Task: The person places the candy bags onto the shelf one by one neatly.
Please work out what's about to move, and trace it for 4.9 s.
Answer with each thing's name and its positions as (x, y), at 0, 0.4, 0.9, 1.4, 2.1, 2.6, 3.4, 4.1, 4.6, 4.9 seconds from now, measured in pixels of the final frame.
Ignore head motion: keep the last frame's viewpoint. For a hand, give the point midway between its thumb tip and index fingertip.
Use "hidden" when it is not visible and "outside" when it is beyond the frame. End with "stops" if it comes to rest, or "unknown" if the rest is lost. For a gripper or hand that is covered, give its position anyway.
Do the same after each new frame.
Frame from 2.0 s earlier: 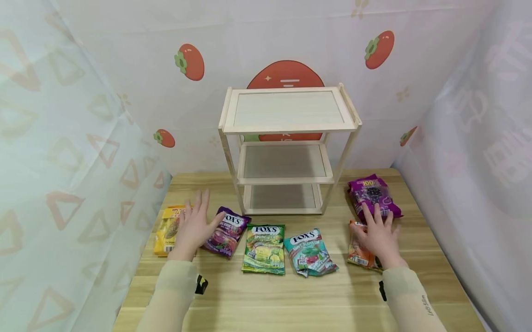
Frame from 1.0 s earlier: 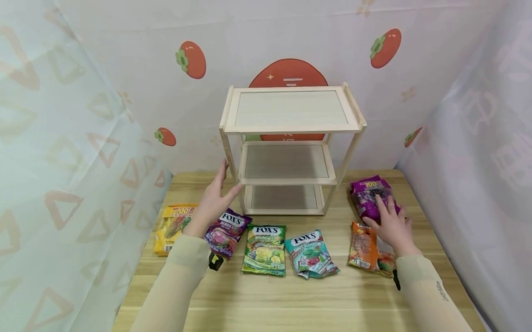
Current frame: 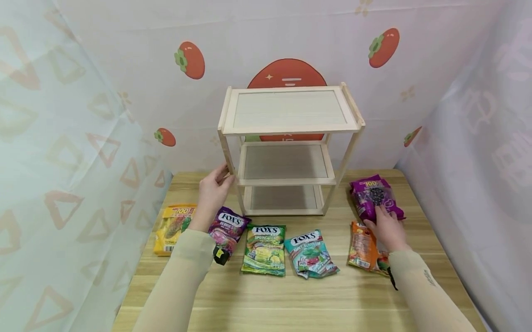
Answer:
large purple blackcurrant candy bag: (376, 198) (376, 197) (376, 198) (373, 199) (368, 202) (369, 201) (377, 201) (380, 202) (384, 203) (387, 205)
right hand: (368, 214) (368, 216) (368, 221) (373, 220) (374, 210) (382, 206) (393, 208) (397, 210) (407, 213) (411, 218)

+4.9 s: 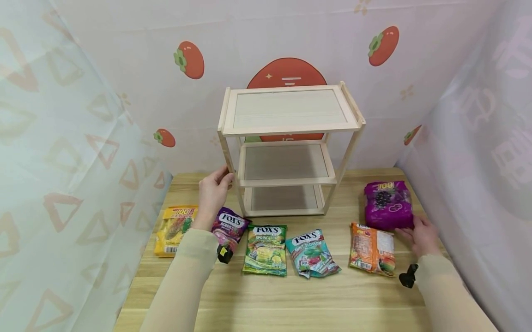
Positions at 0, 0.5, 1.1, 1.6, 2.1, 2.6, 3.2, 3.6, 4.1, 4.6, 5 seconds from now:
large purple blackcurrant candy bag: (388, 204) (392, 207) (392, 207) (391, 209) (389, 210) (389, 210) (389, 210) (386, 207) (373, 213) (371, 221) (372, 223)
right hand: (412, 217) (417, 218) (414, 218) (411, 220) (409, 223) (410, 222) (409, 219) (402, 212) (389, 216) (388, 227) (390, 219)

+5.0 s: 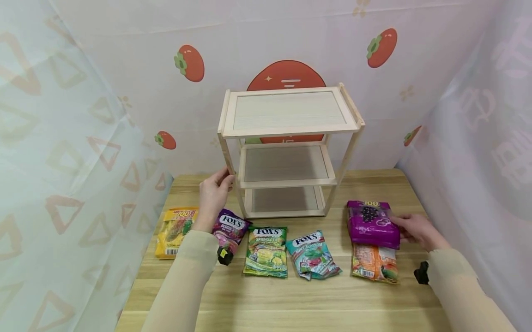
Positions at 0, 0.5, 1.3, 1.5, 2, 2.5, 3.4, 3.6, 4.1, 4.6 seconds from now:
large purple blackcurrant candy bag: (372, 223) (373, 223) (370, 222) (369, 220) (369, 216) (374, 213) (391, 194) (391, 191) (398, 171) (410, 157)
right hand: (390, 219) (388, 220) (385, 221) (384, 220) (382, 215) (388, 212) (412, 195) (414, 190) (427, 171) (449, 156)

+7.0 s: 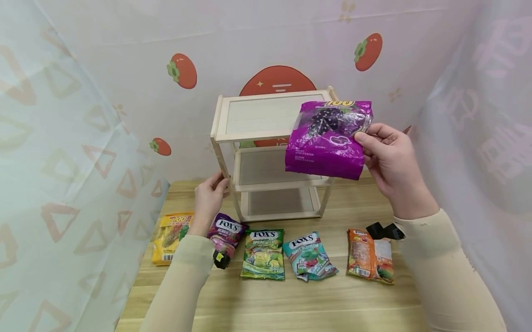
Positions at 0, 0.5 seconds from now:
large purple blackcurrant candy bag: (328, 138) (316, 133)
right hand: (358, 135) (340, 126)

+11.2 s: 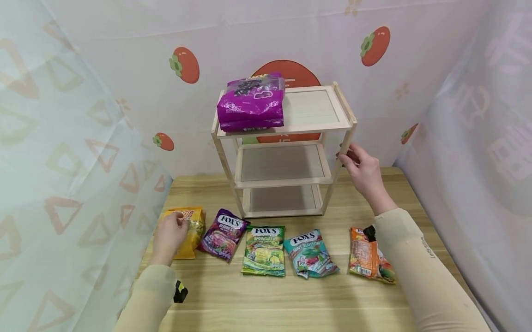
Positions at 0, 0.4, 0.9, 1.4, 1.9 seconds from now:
left hand: (180, 221) (187, 234) (185, 240) (183, 243) (177, 239)

